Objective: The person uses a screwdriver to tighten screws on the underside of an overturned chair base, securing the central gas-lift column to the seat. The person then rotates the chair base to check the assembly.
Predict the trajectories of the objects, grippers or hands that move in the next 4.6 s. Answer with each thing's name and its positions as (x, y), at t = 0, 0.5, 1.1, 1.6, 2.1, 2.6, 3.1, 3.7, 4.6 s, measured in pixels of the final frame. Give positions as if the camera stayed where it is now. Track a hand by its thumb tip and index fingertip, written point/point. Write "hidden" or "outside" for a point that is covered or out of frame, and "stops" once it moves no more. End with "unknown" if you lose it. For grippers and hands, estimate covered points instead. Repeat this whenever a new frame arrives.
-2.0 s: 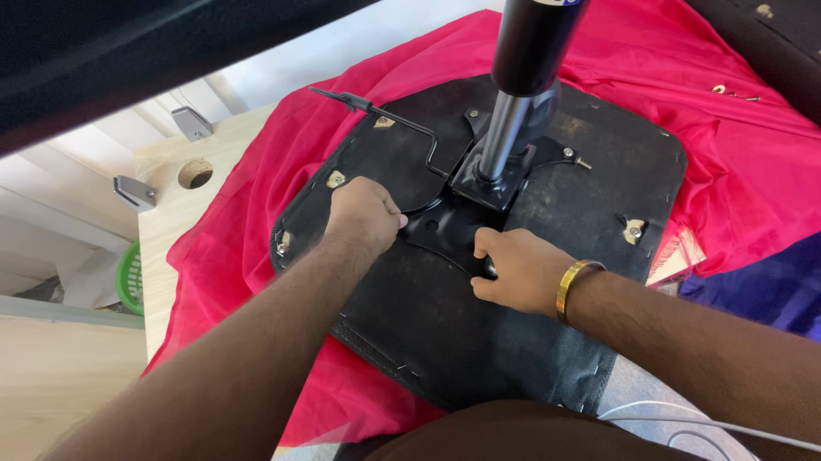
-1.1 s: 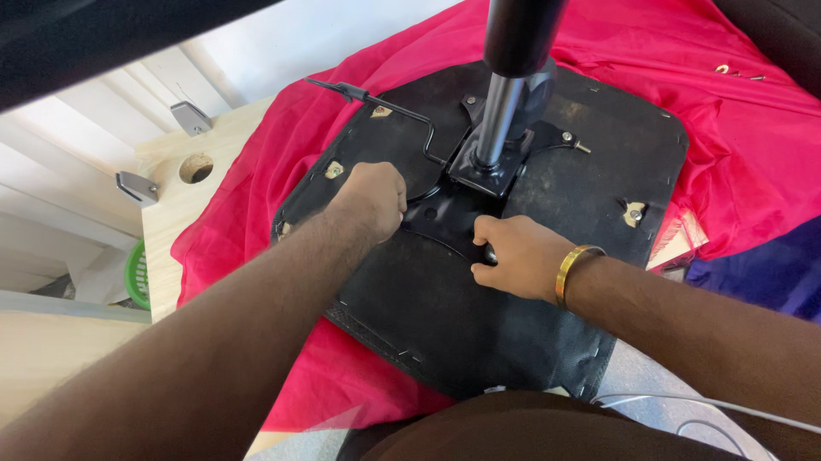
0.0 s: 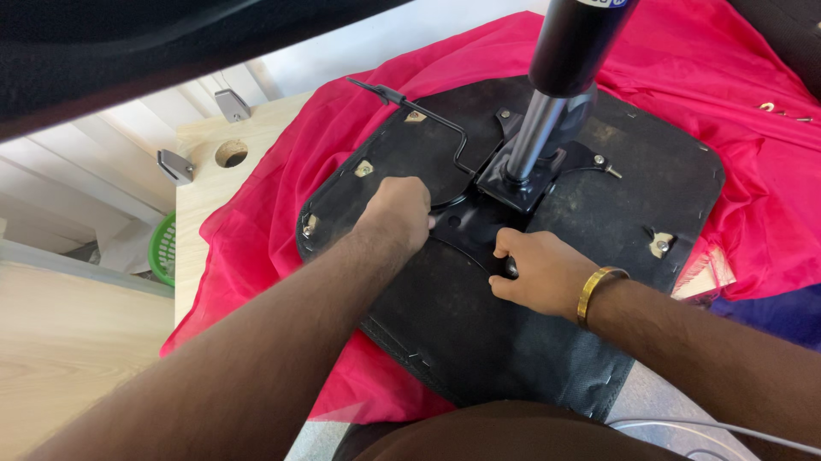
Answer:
black-handled screwdriver: (511, 266) (511, 269) hidden hidden hidden hidden hidden hidden (505, 157)
left hand: (429, 222)/(424, 223) (429, 216)/(424, 214) (426, 213)/(421, 211) (421, 212)/(415, 211) (411, 207)/(414, 199) (417, 208)/(417, 213) (416, 211)/(414, 207) (423, 214)/(419, 205) (430, 219)/(420, 193)
right hand: (496, 282)/(504, 257) (495, 283)/(504, 254) (495, 278)/(509, 255) (502, 285)/(511, 254) (502, 281)/(508, 250) (503, 284)/(509, 250) (503, 283)/(507, 252) (505, 286)/(508, 251) (514, 169)/(516, 127)

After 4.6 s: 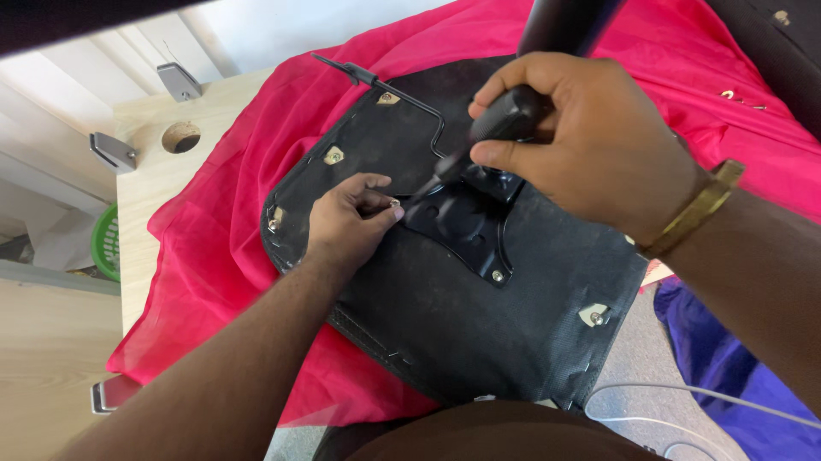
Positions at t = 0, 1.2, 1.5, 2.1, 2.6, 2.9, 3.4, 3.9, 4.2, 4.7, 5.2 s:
black-handled screwdriver: (472, 146) (455, 142) (452, 142) (425, 135) (408, 148) (456, 151) (469, 161) (473, 156) (469, 160) (462, 166) (431, 157)
left hand: (398, 211)/(388, 183) (395, 214)/(392, 200) (395, 214)/(392, 204) (397, 215)/(392, 205) (401, 219)/(395, 208) (388, 207)/(389, 199) (385, 202)/(389, 196) (385, 200)/(389, 199) (402, 206)/(391, 198) (398, 206)/(390, 202) (396, 213)/(383, 197)
right hand: (483, 159)/(483, 113) (444, 138)/(467, 102) (441, 135)/(466, 100) (449, 105)/(421, 94) (400, 139)/(391, 107) (452, 146)/(455, 109) (460, 177)/(471, 132) (465, 172)/(472, 133) (461, 177)/(463, 139) (455, 177)/(457, 139) (442, 161)/(441, 118)

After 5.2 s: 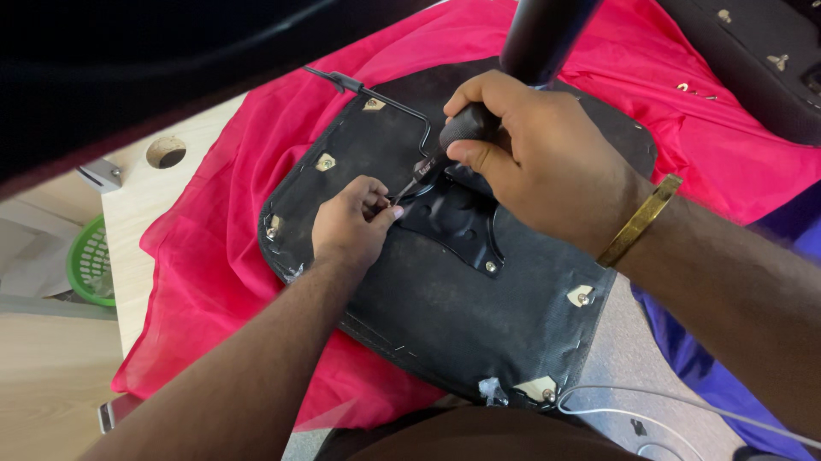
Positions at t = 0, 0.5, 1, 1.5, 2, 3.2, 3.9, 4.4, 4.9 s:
black-handled screwdriver: (443, 149) (423, 137) (392, 136) (398, 135) (390, 141) (388, 127) (397, 125) (398, 128) (395, 135)
right hand: (453, 152)/(451, 113) (418, 122)/(427, 78) (388, 85)/(371, 83) (419, 66)/(394, 75) (410, 72)/(381, 92) (388, 55)/(377, 67) (410, 45)/(383, 47) (407, 51)/(382, 68) (385, 94)/(375, 100)

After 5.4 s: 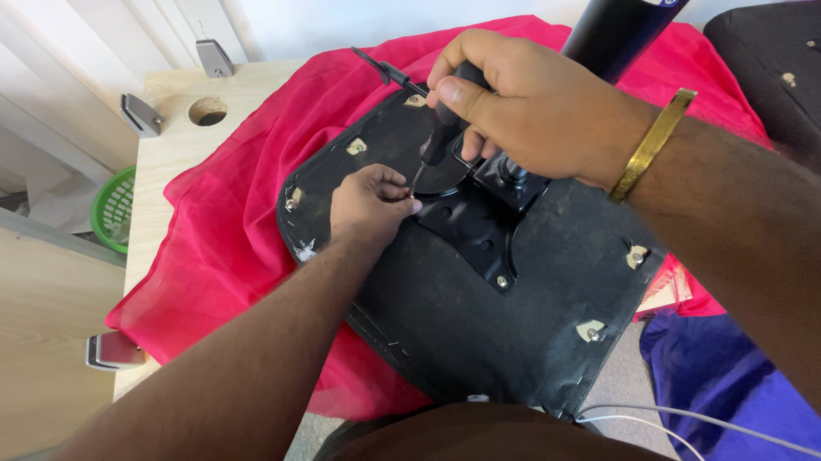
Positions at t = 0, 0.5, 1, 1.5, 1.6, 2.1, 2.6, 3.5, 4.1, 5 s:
black-handled screwdriver: (439, 134) (438, 132) (426, 129) (436, 129) (437, 130) (437, 129) (425, 133) (416, 130) (416, 134) (410, 138)
right hand: (444, 87)/(438, 98) (440, 82)/(435, 89) (433, 56)/(418, 65) (448, 42)/(450, 63) (448, 47)/(450, 65) (481, 55)/(445, 63) (462, 53)/(410, 70) (422, 112)/(394, 58) (407, 102)/(400, 71) (417, 94)/(390, 87)

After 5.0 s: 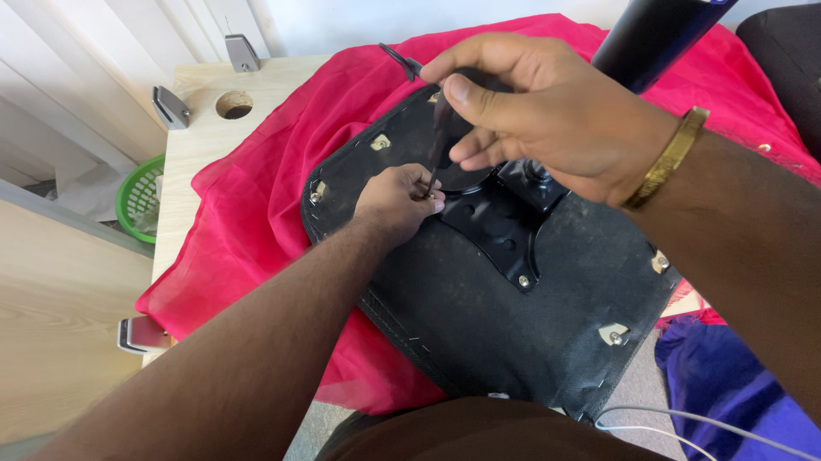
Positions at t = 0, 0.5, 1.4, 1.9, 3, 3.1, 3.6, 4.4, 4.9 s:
black-handled screwdriver: (444, 133) (449, 127) (514, 253) (506, 243) (534, 231) stops
left hand: (441, 204)/(438, 192) (444, 203)/(436, 193) (429, 201)/(436, 192) (433, 185)/(429, 182) (430, 199)/(433, 190) (431, 199)/(432, 186) (430, 193)/(430, 190) (432, 195)/(435, 195) (440, 195)/(437, 194)
right hand: (456, 90)/(426, 82) (454, 76)/(431, 64) (549, 301)/(531, 252) (525, 282)/(538, 265) (524, 271)/(541, 275) stops

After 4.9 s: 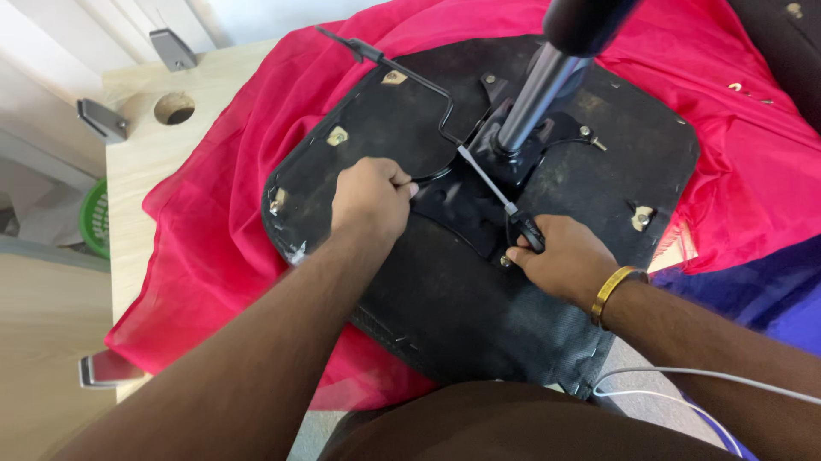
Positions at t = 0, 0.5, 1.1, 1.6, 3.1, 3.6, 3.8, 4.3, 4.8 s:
black-handled screwdriver: (512, 209) (505, 216) (480, 186) (468, 169) (437, 155) (436, 150) (431, 153) (431, 161) (451, 146)
small metal screw: hidden hidden (411, 182) (399, 184) (395, 193) (397, 193) (397, 191) (395, 185) (401, 181)
right hand: (511, 253)/(528, 253) (506, 255)/(522, 253) (518, 211)/(511, 186) (518, 177)/(487, 160) (492, 142)/(481, 149) (474, 126)/(462, 138) (465, 129)/(467, 133) (490, 148)/(492, 148) (489, 138)/(492, 136)

